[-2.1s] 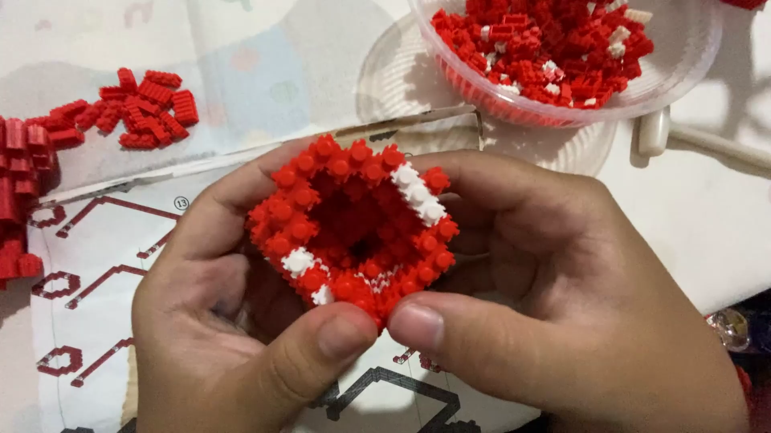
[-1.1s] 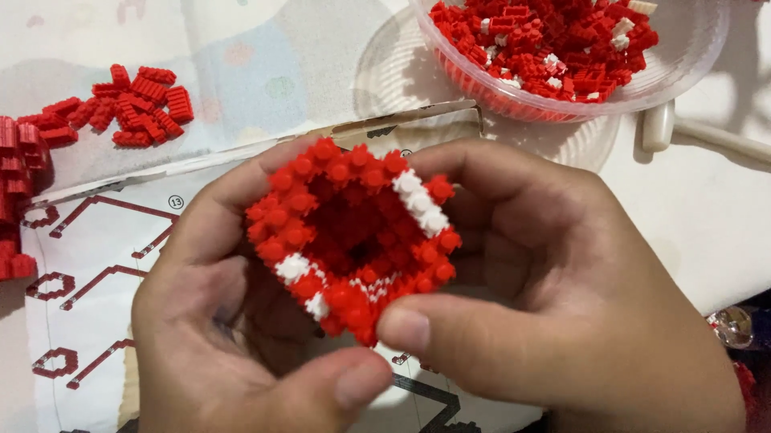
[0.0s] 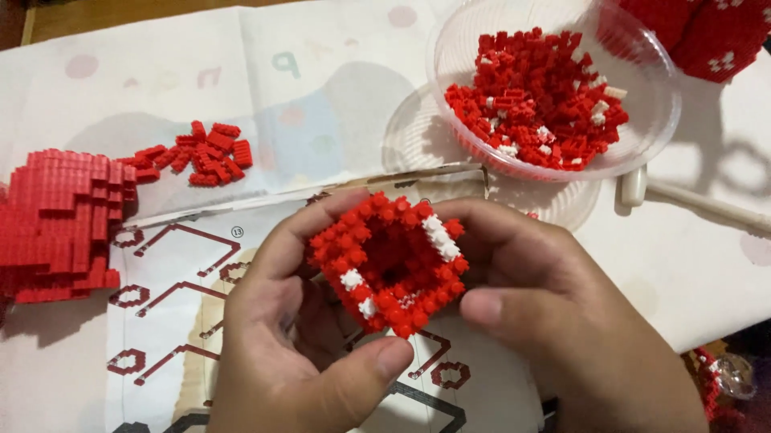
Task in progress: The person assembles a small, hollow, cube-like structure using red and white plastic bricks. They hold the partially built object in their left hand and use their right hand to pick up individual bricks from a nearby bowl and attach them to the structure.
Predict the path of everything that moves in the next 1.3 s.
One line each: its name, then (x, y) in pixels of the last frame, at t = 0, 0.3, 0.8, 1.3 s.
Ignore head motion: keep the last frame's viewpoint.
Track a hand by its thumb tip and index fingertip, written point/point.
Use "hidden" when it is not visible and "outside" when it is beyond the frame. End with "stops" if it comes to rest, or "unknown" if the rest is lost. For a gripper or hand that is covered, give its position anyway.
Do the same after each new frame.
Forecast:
hollow red and white brick structure: (388, 262) (378, 271) (307, 249) (307, 241)
left hand: (403, 344)/(368, 196) (397, 351)/(365, 207) (265, 291)/(307, 201) (256, 269)/(317, 197)
right hand: (463, 305)/(409, 213) (431, 317)/(387, 234) (272, 127)/(287, 127) (222, 134)/(217, 138)

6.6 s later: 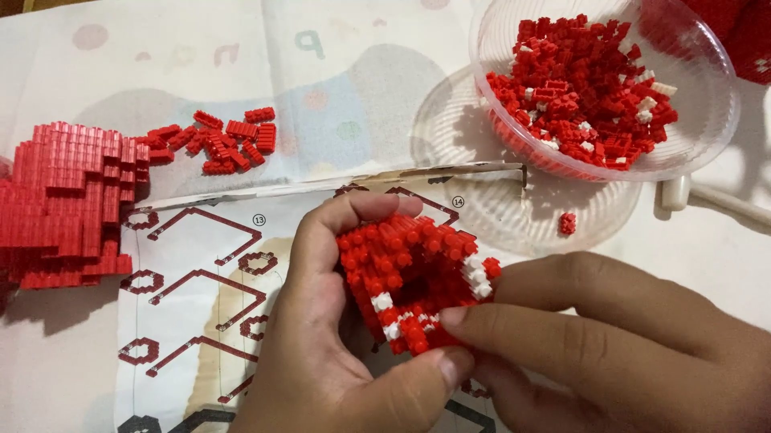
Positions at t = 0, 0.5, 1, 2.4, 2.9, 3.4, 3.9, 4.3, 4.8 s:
hollow red and white brick structure: (416, 283) (430, 280) (427, 280) (398, 283) (403, 270) (423, 269) (456, 289) (479, 310) (480, 329)
left hand: (449, 354)/(413, 215) (471, 355)/(409, 200) (461, 360)/(410, 210) (438, 389)/(376, 207) (423, 370)/(352, 157) (399, 383)/(361, 196) (397, 386)/(400, 201) (429, 381)/(447, 223) (438, 393)/(437, 237)

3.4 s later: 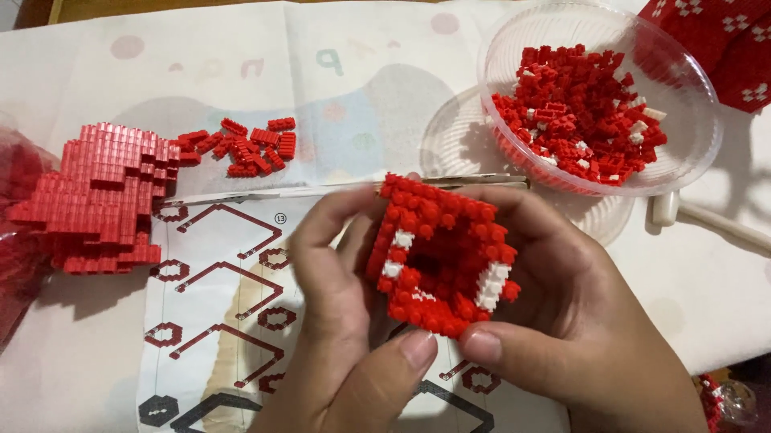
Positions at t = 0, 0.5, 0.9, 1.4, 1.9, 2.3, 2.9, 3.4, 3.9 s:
hollow red and white brick structure: (441, 255) (470, 270) (488, 290) (489, 307) (490, 311) (490, 312) (500, 322) (498, 317) (519, 332)
left hand: (423, 341)/(388, 192) (425, 338)/(422, 196) (447, 343)/(462, 217) (453, 359)/(452, 229) (445, 359)/(449, 231) (447, 365)/(454, 244) (454, 374)/(465, 256) (456, 366)/(460, 251) (485, 410)/(467, 242)
right hand: (461, 337)/(445, 205) (453, 372)/(478, 178) (452, 377)/(460, 182) (477, 349)/(449, 224) (461, 361)/(454, 225) (454, 359)/(448, 234) (488, 371)/(459, 232) (480, 367)/(446, 235) (525, 353)/(470, 247)

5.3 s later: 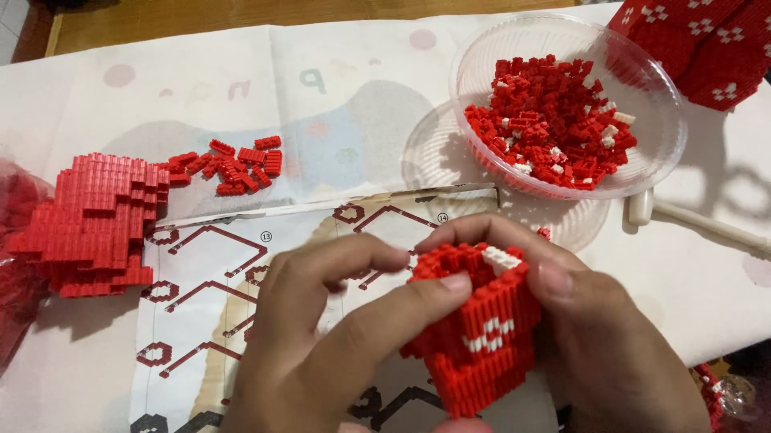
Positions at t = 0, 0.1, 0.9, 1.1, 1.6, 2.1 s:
hollow red and white brick structure: (472, 327) (470, 334) (469, 322) (453, 287) (440, 307) (428, 315)
left hand: (492, 413)/(456, 282) (457, 423)/(460, 290) (485, 409)/(458, 271) (416, 394)/(390, 212) (433, 373)/(404, 228) (443, 384)/(413, 226)
right hand: (533, 268)/(429, 250) (527, 269)/(428, 257) (530, 270)/(441, 234) (505, 319)/(438, 208) (492, 365)/(412, 224) (469, 379)/(390, 231)

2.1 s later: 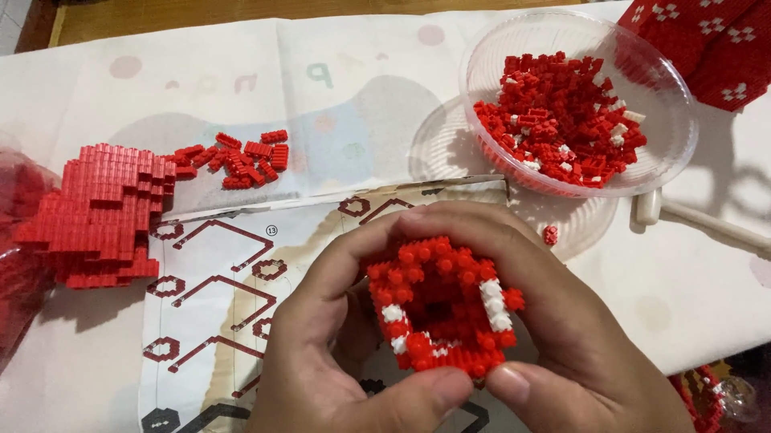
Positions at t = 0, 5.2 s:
left hand: (460, 377)/(425, 220) (496, 360)/(445, 226)

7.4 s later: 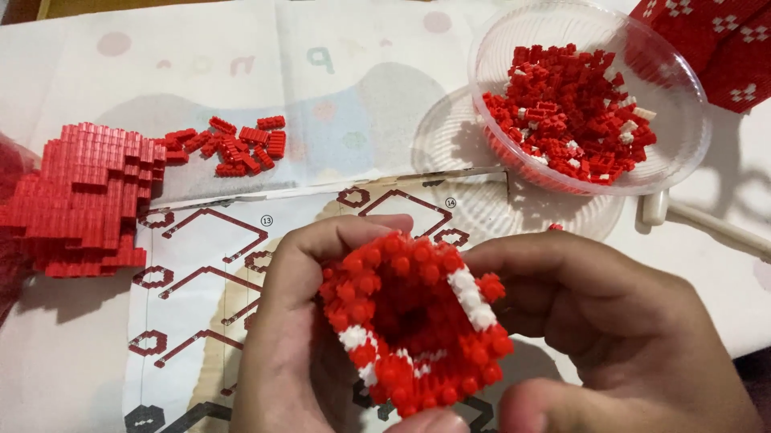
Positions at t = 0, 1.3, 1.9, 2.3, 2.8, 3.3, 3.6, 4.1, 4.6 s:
hollow red and white brick structure: (413, 322) (386, 315) (381, 315) (381, 314) (380, 310) (390, 308) (345, 279) (401, 263) (414, 257)
small red brick: (555, 227) (555, 227) (555, 227) (555, 227) (555, 227) (555, 227) (555, 227) (567, 239) (559, 252)
left hand: (475, 420)/(393, 246) (443, 373)/(355, 264) (429, 376)/(352, 266) (432, 374)/(351, 270) (431, 375)/(355, 253) (449, 371)/(365, 249) (368, 358)/(328, 212) (426, 321)/(381, 216) (420, 297)/(393, 196)
right hand: (525, 411)/(470, 261) (470, 377)/(448, 295) (460, 370)/(441, 304) (459, 364)/(445, 306) (488, 347)/(452, 280) (539, 307)/(468, 254) (581, 235)/(574, 215) (559, 252)/(553, 238) (528, 259)/(551, 240)

